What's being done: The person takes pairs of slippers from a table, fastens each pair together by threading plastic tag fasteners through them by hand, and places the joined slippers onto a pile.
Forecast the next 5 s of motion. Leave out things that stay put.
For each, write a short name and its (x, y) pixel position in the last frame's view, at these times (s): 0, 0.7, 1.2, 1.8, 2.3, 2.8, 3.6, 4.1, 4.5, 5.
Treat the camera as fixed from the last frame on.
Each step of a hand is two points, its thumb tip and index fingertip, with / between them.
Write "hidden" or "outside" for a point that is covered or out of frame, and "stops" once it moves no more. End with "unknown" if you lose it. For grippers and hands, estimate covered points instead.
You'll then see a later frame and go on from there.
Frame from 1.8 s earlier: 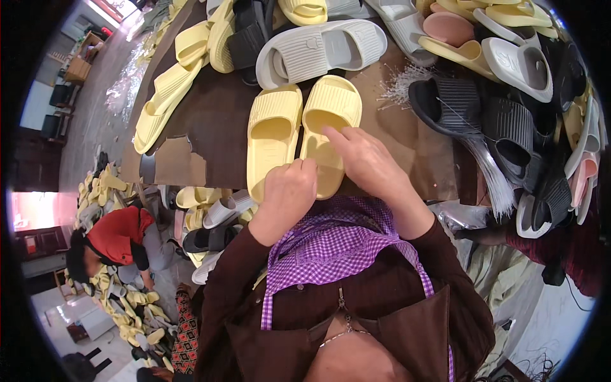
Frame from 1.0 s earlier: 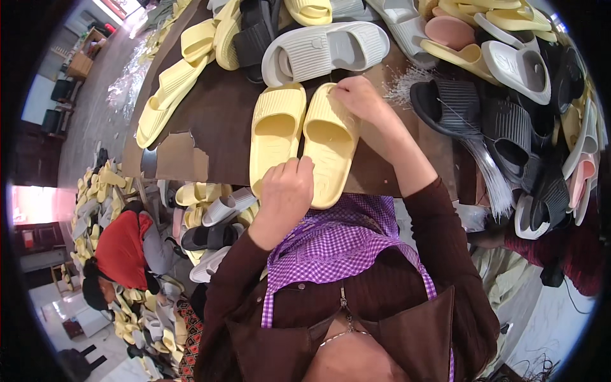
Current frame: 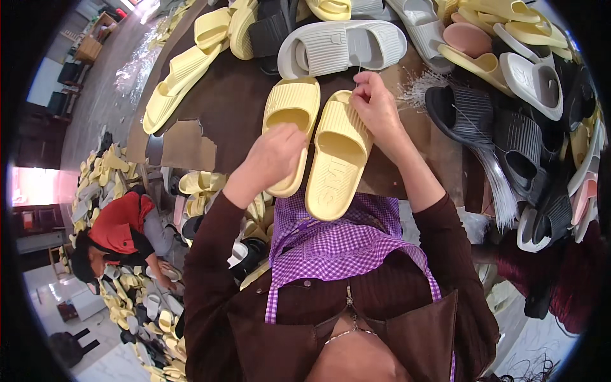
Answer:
yellow slipper: (289, 129) (295, 144) (296, 142) (302, 150) stops
yellow slipper: (340, 155) (340, 173) (341, 167) (343, 165) (347, 163) (350, 162) (346, 165) stops
thin plastic tag fastener: (360, 73) (326, 91) (318, 78) (339, 73) (363, 80) (354, 76) (351, 85) stops
left hand: (300, 147)/(300, 144) (306, 156)/(307, 151) (308, 154)/(310, 149) (313, 116)/(316, 104) (345, 86)/(346, 86) (339, 81)/(344, 83) (340, 81)/(346, 85) (339, 81)/(344, 85) (340, 82)/(344, 86) (343, 86)/(347, 90)
right hand: (354, 98)/(358, 76) (336, 102)/(333, 100) (329, 86)/(327, 84) (349, 83)/(345, 83) (370, 78)/(366, 75) (369, 84)/(363, 82) (358, 92)/(355, 90) stops

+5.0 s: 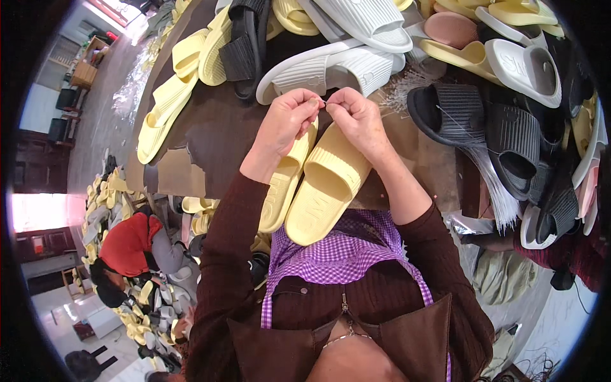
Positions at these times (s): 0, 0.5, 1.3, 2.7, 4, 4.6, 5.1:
yellow slipper: (286, 174) (287, 177) (284, 171) (419, 15) hidden hidden hidden
yellow slipper: (327, 183) (327, 184) (336, 176) (483, 63) hidden hidden hidden
left hand: (317, 102)/(321, 105) (324, 105)/(327, 108) (273, 218)/(268, 193) (282, 179)/(281, 162) (254, 168)/(253, 148) unknown
right hand: (331, 106)/(329, 105) (332, 107)/(331, 106) (359, 220)/(354, 206) (475, 120)/(461, 82) (566, 71)/(551, 49) unknown

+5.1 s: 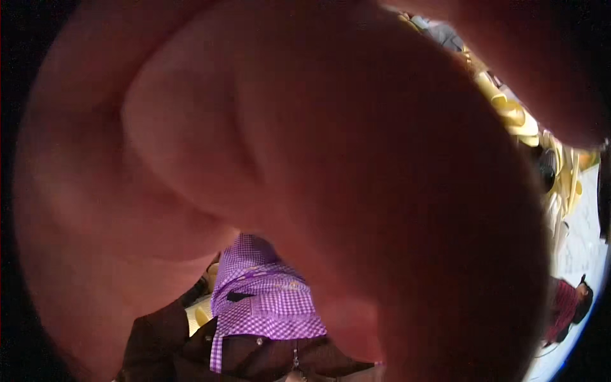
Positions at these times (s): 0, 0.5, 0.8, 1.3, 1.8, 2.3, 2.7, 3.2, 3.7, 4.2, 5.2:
light gray slipper: hidden (308, 160) (305, 168) (329, 163) (290, 261) (260, 222) (260, 208) (249, 205) stops
light gray slipper: (274, 141) (274, 141) (256, 144) (167, 153) (218, 179) (301, 169) (292, 173) (300, 185) (300, 185) (295, 180) (290, 179)
left hand: (170, 179)/(199, 21) (221, 163)/(223, 117) (218, 157)/(220, 138) (119, 190)/(121, 180) (199, 154)/(208, 153) (186, 143)/(187, 128) (235, 219)/(226, 189) (241, 217)/(240, 190) (294, 235)/(302, 215) (317, 235)/(324, 218) (334, 236)/(340, 222)
right hand: (370, 193)/(379, 175) (345, 169)/(347, 160) (342, 167)/(341, 168) (386, 170)/(385, 168) (288, 253)/(286, 247) (247, 185)/(239, 173) (311, 211)/(312, 196) (370, 212)/(368, 204) (365, 197)/(363, 194) (365, 201)/(360, 199) (363, 189)/(359, 188)

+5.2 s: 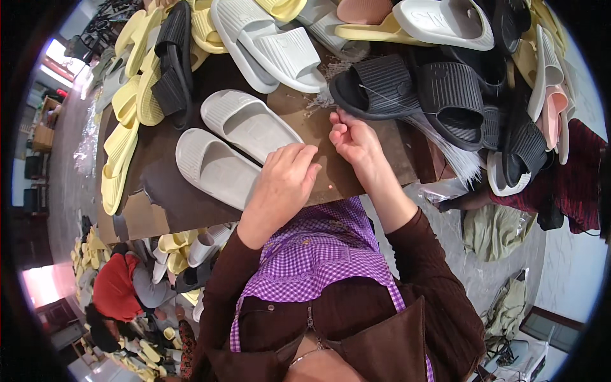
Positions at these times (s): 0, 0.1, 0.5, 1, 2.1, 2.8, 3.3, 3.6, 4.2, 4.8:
thin plastic tag fastener: hidden hidden hidden hidden (298, 180) (211, 204) (230, 213) (270, 224) (249, 164) (256, 134)
left hand: (313, 168)/(313, 150) (313, 167)/(313, 149) (315, 168)/(315, 151) (325, 114)/(323, 113) (272, 200)/(272, 197) (203, 211)/(205, 210) (217, 221)/(214, 218) (210, 231)/(208, 227) (244, 195)/(243, 192) (249, 169)/(247, 170)
right hand: (342, 110)/(337, 111) (342, 110)/(337, 111) (334, 106)/(331, 108) (372, 138)/(366, 134) (363, 148)/(350, 149) (409, 127)/(396, 128) (328, 181)/(326, 170) (322, 183)/(315, 176) (253, 134)/(247, 131) (279, 96)/(268, 94)

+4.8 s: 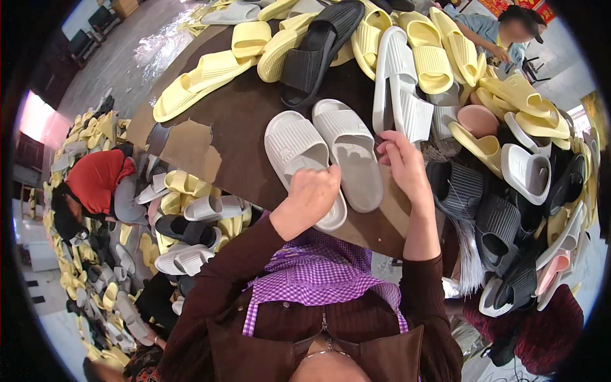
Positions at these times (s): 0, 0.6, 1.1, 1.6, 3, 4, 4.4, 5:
light gray slipper: (303, 164) (303, 164) (303, 164) (304, 165) (297, 170) (280, 188) stops
light gray slipper: (348, 153) (348, 153) (347, 148) (347, 149) (347, 147) (347, 200) stops
thin plastic tag fastener: (353, 160) hidden hidden hidden (330, 200) (303, 238) stops
left hand: (327, 183)/(327, 183) (316, 204)/(316, 206) (324, 194)/(322, 194) (317, 181)/(318, 180) (306, 173)/(306, 169) (281, 198)/(282, 195) (279, 201)/(280, 200) (281, 205)/(282, 199)
right hand: (391, 145)/(382, 137) (369, 161)/(369, 153) (352, 151)/(352, 144) (354, 161)/(350, 151) (343, 93)/(342, 89) (390, 172)/(390, 166) (362, 228)/(363, 220) (347, 213)/(345, 196)

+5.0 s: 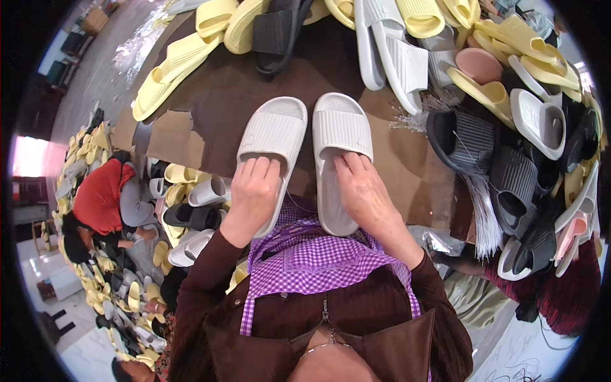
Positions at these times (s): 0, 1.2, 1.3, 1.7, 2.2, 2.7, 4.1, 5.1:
thin plastic tag fastener: (302, 207) (302, 203) (303, 204) (304, 205) (302, 200) (301, 201) (318, 162) (318, 82)
left hand: (273, 179)/(274, 173) (281, 167)/(280, 165) (281, 168)/(280, 166) (280, 169)/(278, 170) (280, 169)/(277, 167) (277, 186)/(273, 163) (318, 173)/(311, 183) (299, 172)/(297, 170)
right hand: (346, 179)/(341, 160) (339, 174)/(339, 146) (343, 178)/(340, 150) (369, 181)/(366, 168) (354, 198)/(343, 186) (346, 189)/(337, 174) (369, 98)/(369, 95) (325, 91)/(328, 90)

